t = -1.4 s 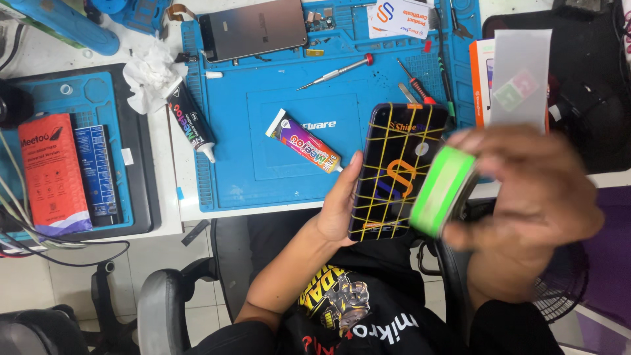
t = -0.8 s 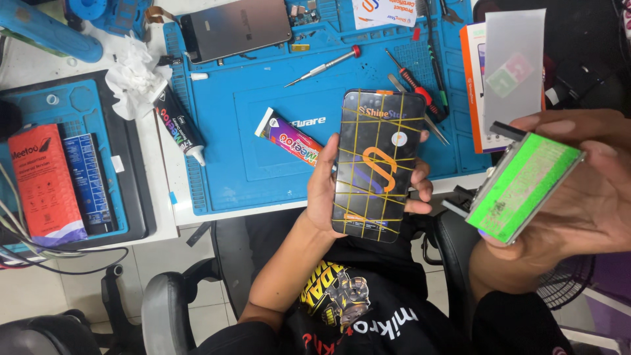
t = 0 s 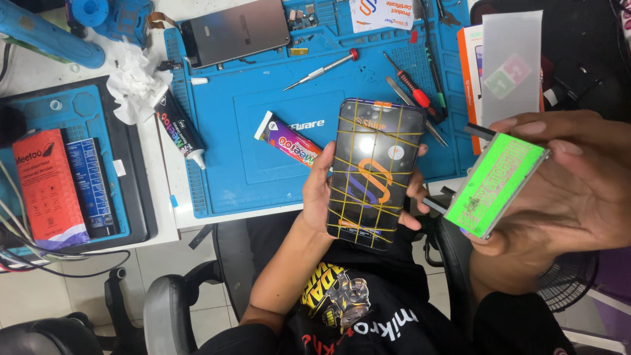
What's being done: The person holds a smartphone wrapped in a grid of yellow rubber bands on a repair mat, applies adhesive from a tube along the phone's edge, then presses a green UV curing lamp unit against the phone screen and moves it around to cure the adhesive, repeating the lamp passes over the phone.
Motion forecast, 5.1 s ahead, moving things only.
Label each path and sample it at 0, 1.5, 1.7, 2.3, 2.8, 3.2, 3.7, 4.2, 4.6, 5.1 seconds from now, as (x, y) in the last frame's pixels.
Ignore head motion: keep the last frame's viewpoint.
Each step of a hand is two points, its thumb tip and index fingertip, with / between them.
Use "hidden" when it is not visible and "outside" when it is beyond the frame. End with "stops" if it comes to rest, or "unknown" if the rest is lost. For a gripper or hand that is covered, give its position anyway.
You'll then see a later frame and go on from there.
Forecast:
green UV curing lamp: (494, 184) (498, 174) (501, 174) (438, 211) (434, 270) (438, 212) (438, 153) (433, 153) (425, 143) (427, 155)
left hand: (330, 137)/(418, 149) (336, 145)/(406, 137) (334, 147)/(406, 142) (328, 153)/(381, 142) (330, 154)/(407, 150) (329, 152)/(402, 147) (331, 142)/(394, 137) (337, 149)/(398, 147) (340, 157)/(396, 160) (349, 165)/(395, 153)
right hand: (463, 222)/(562, 144) (465, 213)/(569, 138) (469, 216)/(569, 143) (452, 235)/(483, 154) (453, 295)/(448, 205) (453, 251)/(477, 197) (433, 209)/(476, 140) (407, 207)/(452, 123) (403, 195)/(462, 107) (430, 212)/(484, 134)

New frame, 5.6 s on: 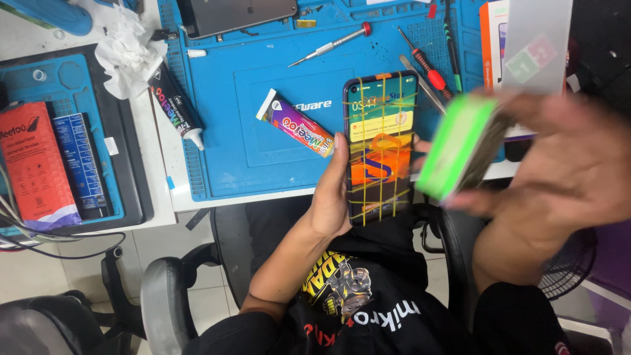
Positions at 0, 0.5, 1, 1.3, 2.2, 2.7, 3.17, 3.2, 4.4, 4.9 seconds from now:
smartphone wrapped in yellow rubber bands: (381, 149) (366, 140) (356, 156) (361, 156) (360, 162) (356, 161) (354, 155) (353, 155) (365, 162) (368, 165)
green UV curing lamp: (460, 148) (451, 223) (451, 227) (421, 267) (490, 169) (490, 168) (494, 165) (494, 166) (513, 150) (476, 206)
left hand: (336, 132)/(407, 131) (318, 117)/(389, 115) (343, 175)/(404, 109) (342, 176)/(411, 125) (341, 184)/(418, 121) (336, 181)/(418, 121) (324, 177)/(422, 113) (326, 178)/(423, 113) (350, 186)/(420, 121) (355, 205)/(419, 109)
right hand: (454, 199)/(524, 93) (482, 257)/(506, 166) (478, 280)/(501, 168) (458, 285)/(462, 183) (496, 214)/(529, 104) (498, 213)/(529, 105) (502, 209)/(532, 100) (503, 209)/(532, 100) (515, 193)/(519, 102) (477, 255)/(506, 147)

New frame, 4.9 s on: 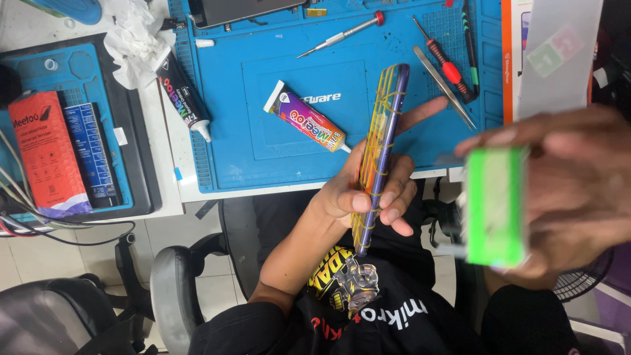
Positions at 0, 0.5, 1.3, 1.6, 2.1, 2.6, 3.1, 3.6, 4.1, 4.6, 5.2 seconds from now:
smartphone wrapped in yellow rubber bands: (380, 160) (375, 153) (345, 130) (285, 166) (275, 207) (279, 209) (282, 168) (341, 136) (375, 155) (386, 142) (374, 127)
green UV curing lamp: (494, 206) (466, 234) (507, 215) (448, 234) (442, 252) (442, 257) (467, 258) (492, 279) (442, 301) (461, 302) (501, 212)
left hand: (366, 202)/(435, 103) (361, 188)/(435, 109) (326, 175)/(414, 73) (317, 212)/(321, 72) (319, 255)/(298, 147) (320, 256)/(304, 151) (297, 206)/(333, 58) (326, 173)/(417, 67) (352, 197)/(459, 101) (360, 172)/(471, 107) (353, 129)/(426, 99)
right hand: (492, 257)/(530, 145) (482, 269)/(548, 170) (498, 247)/(481, 174) (384, 270)/(428, 214) (376, 247)/(389, 231) (373, 247)/(386, 237) (388, 276)/(426, 226) (431, 305)/(468, 248) (416, 324)/(431, 248) (479, 321)/(506, 258) (487, 299)/(622, 201)

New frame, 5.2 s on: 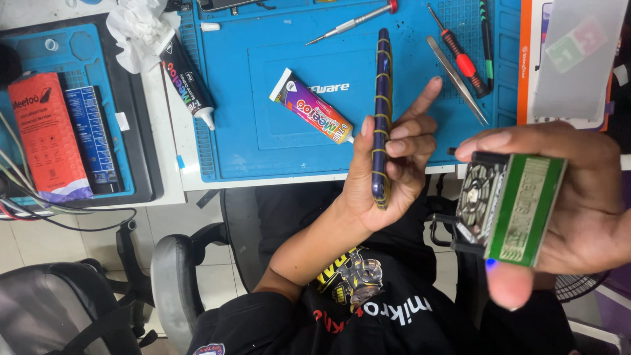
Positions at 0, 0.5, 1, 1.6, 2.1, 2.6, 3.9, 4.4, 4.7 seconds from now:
smartphone wrapped in yellow rubber bands: (383, 118) (379, 120) (385, 119) (386, 123) (379, 135) (389, 145) (391, 150) (390, 149) (379, 134)
green UV curing lamp: (513, 209) (476, 245) (453, 281) (459, 217) (443, 262) (433, 299) (461, 266) (506, 188) (503, 214)
left hand: (362, 120)/(438, 91) (357, 123)/(441, 93) (358, 147)/(469, 96) (360, 149)/(467, 96) (355, 172)/(455, 86) (371, 190)/(454, 84) (388, 205)/(441, 78) (372, 180)/(438, 82) (356, 131)/(428, 75)
right hand: (493, 296)/outside (464, 316)/(512, 160) (467, 315)/(484, 218) (427, 280)/(462, 198) (436, 303)/(467, 209) (446, 326)/(469, 243) (447, 290)/(482, 206) (458, 266)/(533, 175) (434, 249)/(515, 136)

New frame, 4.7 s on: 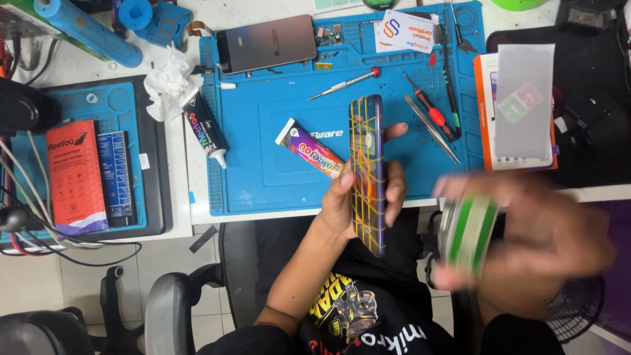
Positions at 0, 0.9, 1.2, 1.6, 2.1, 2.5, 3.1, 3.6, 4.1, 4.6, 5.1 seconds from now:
smartphone wrapped in yellow rubber bands: (368, 175) (377, 171) (363, 154) (360, 145) (387, 162) (398, 164) (394, 148) (386, 153) (386, 155) (383, 154) (379, 155)
green UV curing lamp: (466, 233) (474, 231) (487, 188) (469, 183) (476, 214) (480, 214) (456, 266) (426, 258) (449, 182) (455, 164) (425, 186)
left hand: (348, 171)/(405, 128) (347, 142)/(399, 152) (328, 136)/(394, 123) (318, 138)/(398, 135) (382, 170)/(396, 147) (395, 171)/(396, 148) (351, 140)/(409, 126) (351, 154)/(382, 141) (364, 160)/(381, 133) (363, 160)/(377, 131) (359, 160)/(373, 130)
right hand: (418, 269)/(465, 170) (445, 282)/(486, 208) (457, 248)/(510, 170) (441, 229)/(494, 151) (462, 262)/(499, 172) (482, 250)/(511, 171) (454, 304)/(483, 203) (416, 288)/(427, 197) (405, 234)/(452, 149) (421, 224)/(455, 139) (399, 228)/(435, 140)

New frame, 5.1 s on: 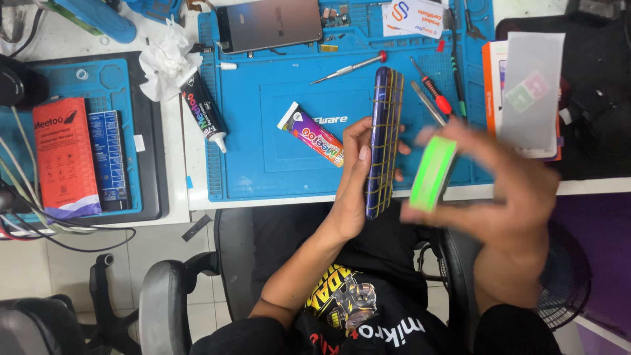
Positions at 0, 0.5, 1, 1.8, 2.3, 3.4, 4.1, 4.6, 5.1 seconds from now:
smartphone wrapped in yellow rubber bands: (384, 143) (383, 145) (400, 155) (404, 165) (398, 157) (416, 160) (392, 153) (370, 176) (354, 186)
green UV curing lamp: (434, 174) (414, 226) (435, 248) (453, 253) (429, 238) (413, 199) (579, 84) (595, 41) hidden
left hand: (363, 147)/(378, 117) (367, 155)/(373, 121) (382, 161)/(409, 137) (402, 175)/(386, 129) (343, 150)/(366, 122) (367, 166)/(402, 129) (350, 154)/(362, 116) (344, 193)/(327, 146) (321, 201)/(308, 152)
right hand: (404, 216)/(448, 125) (403, 265)/(422, 174) (425, 296)/(414, 196) (448, 306)/(435, 197) (426, 290)/(428, 187) (386, 234)/(421, 154) (507, 125)/(571, 69) (581, 24)/outside unknown

